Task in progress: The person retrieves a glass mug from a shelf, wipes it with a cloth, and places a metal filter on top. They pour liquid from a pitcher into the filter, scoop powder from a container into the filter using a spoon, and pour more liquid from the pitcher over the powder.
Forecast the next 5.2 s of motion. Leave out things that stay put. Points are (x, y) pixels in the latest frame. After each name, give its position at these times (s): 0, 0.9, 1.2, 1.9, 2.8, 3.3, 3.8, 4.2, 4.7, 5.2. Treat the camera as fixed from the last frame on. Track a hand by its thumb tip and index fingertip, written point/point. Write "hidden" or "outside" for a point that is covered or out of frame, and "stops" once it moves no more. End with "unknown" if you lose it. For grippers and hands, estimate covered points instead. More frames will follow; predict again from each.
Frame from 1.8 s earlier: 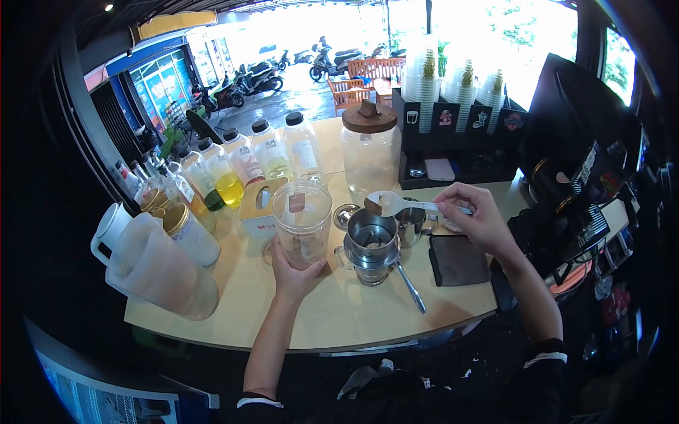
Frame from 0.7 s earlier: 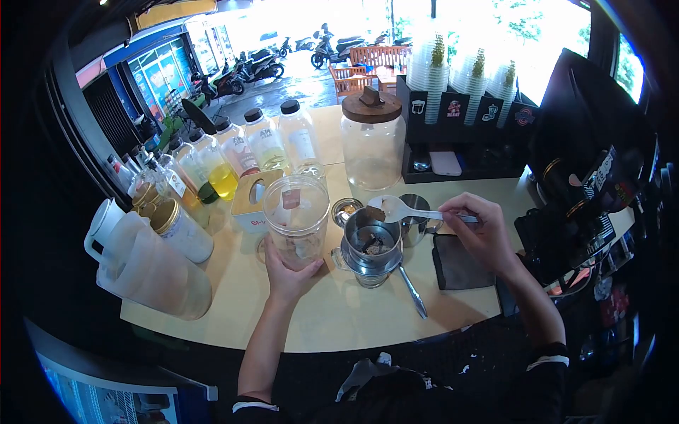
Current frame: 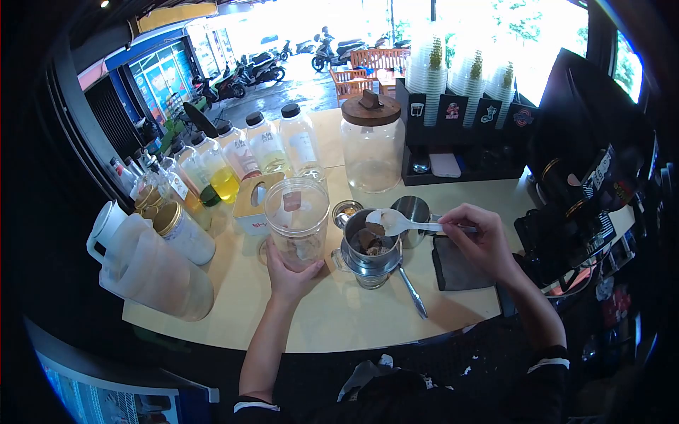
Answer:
clear plastic powder jar: (297, 222) (299, 222) (298, 223) (296, 195) (301, 201) stops
white plastic spoon: (410, 225) (379, 187) (308, 205) (307, 211) (312, 214) stops
small steel pitcher: (411, 219) (411, 219) (411, 219) (411, 219) (439, 199) (415, 200) (405, 206) stops
left hand: (321, 259)/(281, 228) (320, 259)/(282, 228) (321, 260)/(282, 228) (326, 225)/(283, 201) (339, 256)/(325, 236) (356, 266)/(339, 236) stops
right hand: (447, 225)/(444, 219) (417, 183)/(413, 180) (319, 186)/(320, 183) (435, 194)/(436, 191) (458, 166)/(461, 177) (425, 166)/(438, 168) (407, 174)/(425, 171) (401, 180)/(421, 175) stops

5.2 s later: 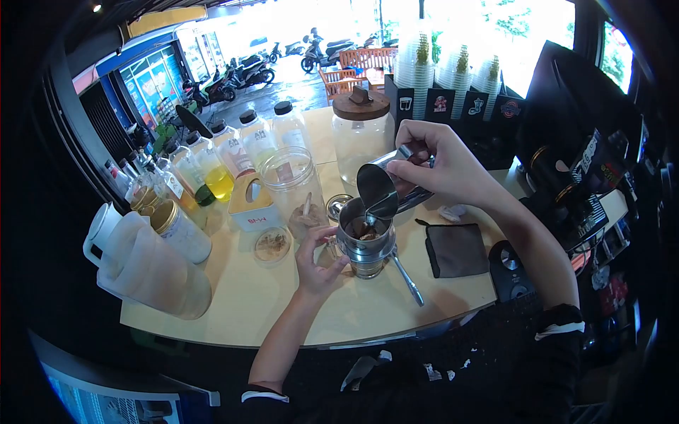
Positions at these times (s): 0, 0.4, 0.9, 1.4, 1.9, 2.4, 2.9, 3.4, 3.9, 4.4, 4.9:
small steel pitcher: (393, 187) (391, 181) (396, 170) (385, 175) (402, 174) (381, 179) (389, 175) (399, 189) (379, 182) (396, 175) (419, 196)
right hand: (391, 165)/(407, 160) (388, 157)/(403, 152) (392, 146)/(410, 142) (381, 153)/(400, 148) (397, 152)/(419, 147) (379, 157)/(399, 152) (386, 154)/(401, 150) (399, 166)/(419, 164) (374, 164)/(394, 158) (396, 156)/(414, 151) (428, 166)/(434, 171)

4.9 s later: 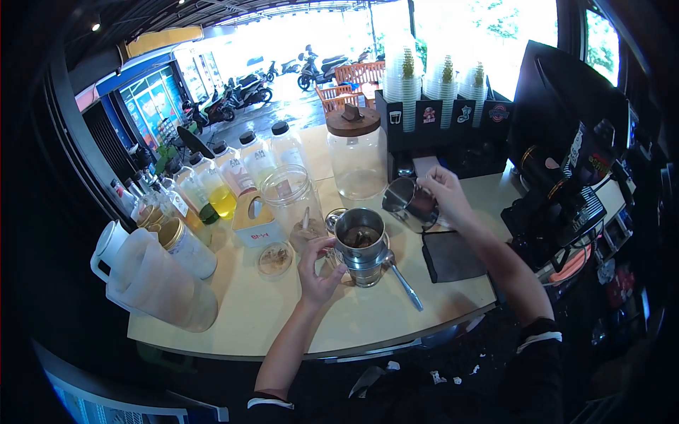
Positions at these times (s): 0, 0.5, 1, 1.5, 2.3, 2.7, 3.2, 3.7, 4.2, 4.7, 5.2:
small steel pitcher: (411, 205) (392, 218) stops
long metal spoon: (405, 283) (405, 283) (406, 284) (426, 239) (364, 227) (363, 238) (364, 239) (366, 237) (363, 239) (363, 238) (369, 241)
right hand: (418, 175)/(424, 180) (409, 200)/(413, 206) (413, 279)/(402, 276) (437, 251)/(438, 248) (379, 243)/(371, 229) (382, 248)/(375, 235) (381, 252)/(378, 238) stops

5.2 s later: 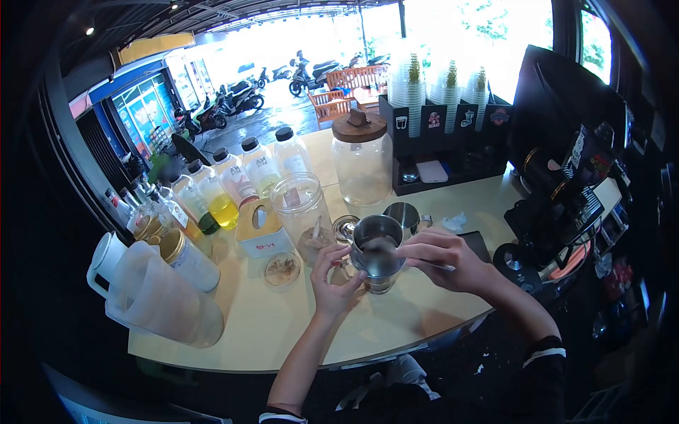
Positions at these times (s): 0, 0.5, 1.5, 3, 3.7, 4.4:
long metal spoon: (397, 250) (393, 244) (392, 245) (405, 226) (406, 236) (407, 237)
left hand: (365, 269)/(349, 247) (365, 269)/(349, 247) (364, 270)/(349, 247) (397, 256)/(353, 226) (393, 261)/(361, 219) (379, 265)/(357, 206)
right hand: (406, 262)/(399, 247) (402, 258)/(400, 245) (399, 261)/(397, 248) (421, 240)/(411, 231) (422, 246)/(412, 235) (427, 244)/(414, 234)

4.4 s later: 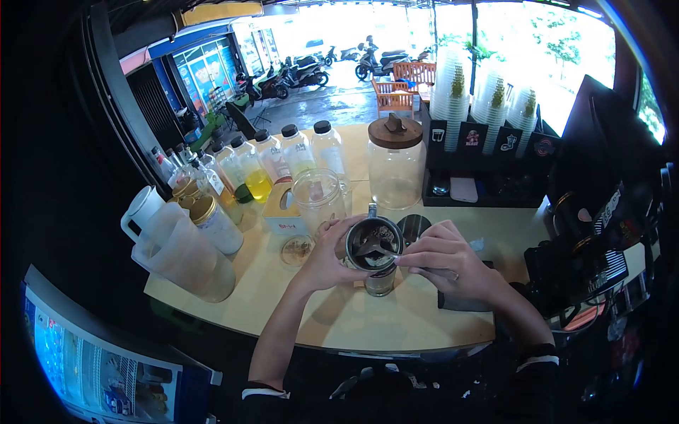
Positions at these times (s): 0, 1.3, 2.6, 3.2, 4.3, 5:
small steel pitcher: (414, 231) (414, 231) (413, 239) (423, 219) (401, 214) (399, 220)
long metal spoon: (394, 257) (400, 241) (349, 223) (327, 225) (334, 230) (334, 231)
left hand: (371, 272)/(365, 213) (385, 272)/(364, 230) (353, 221)/(347, 216) (331, 220)/(321, 214) (338, 222)/(328, 217) (338, 224)/(324, 216)
right hand: (412, 268)/(399, 256) (409, 252)/(404, 241) (430, 235)/(428, 240) (447, 190)/(452, 197) (403, 196)/(418, 191) (401, 201)/(417, 198)

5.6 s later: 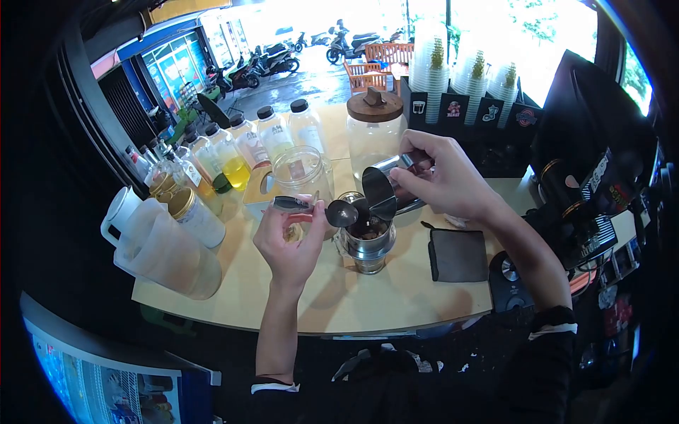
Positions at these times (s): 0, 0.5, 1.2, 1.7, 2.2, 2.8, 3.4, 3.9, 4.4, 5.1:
small steel pitcher: (395, 188) (381, 188) (402, 181) (383, 192) (384, 181) (409, 185) (390, 181) (407, 181) (421, 197) (404, 214)
long metal spoon: (315, 209) (308, 215) (314, 214) (312, 220) (312, 222) (321, 219) (319, 222) (319, 220) (326, 215) (352, 221)
left hand: (319, 202)/(306, 197) (313, 209)/(298, 204) (319, 209)/(303, 205) (316, 213)/(302, 209) (316, 215)/(303, 211) (324, 212)/(312, 209) (323, 214)/(311, 214) (323, 214)/(311, 212) (333, 212)/(319, 210) (352, 214)/(345, 207)
right hand: (395, 169)/(407, 164) (381, 172)/(394, 160) (404, 163)/(417, 156) (384, 172)/(400, 166) (382, 168)/(394, 158) (413, 166)/(429, 164) (389, 168)/(400, 158) (406, 168)/(422, 159) (430, 170)/(437, 176) (420, 199)/(423, 205)

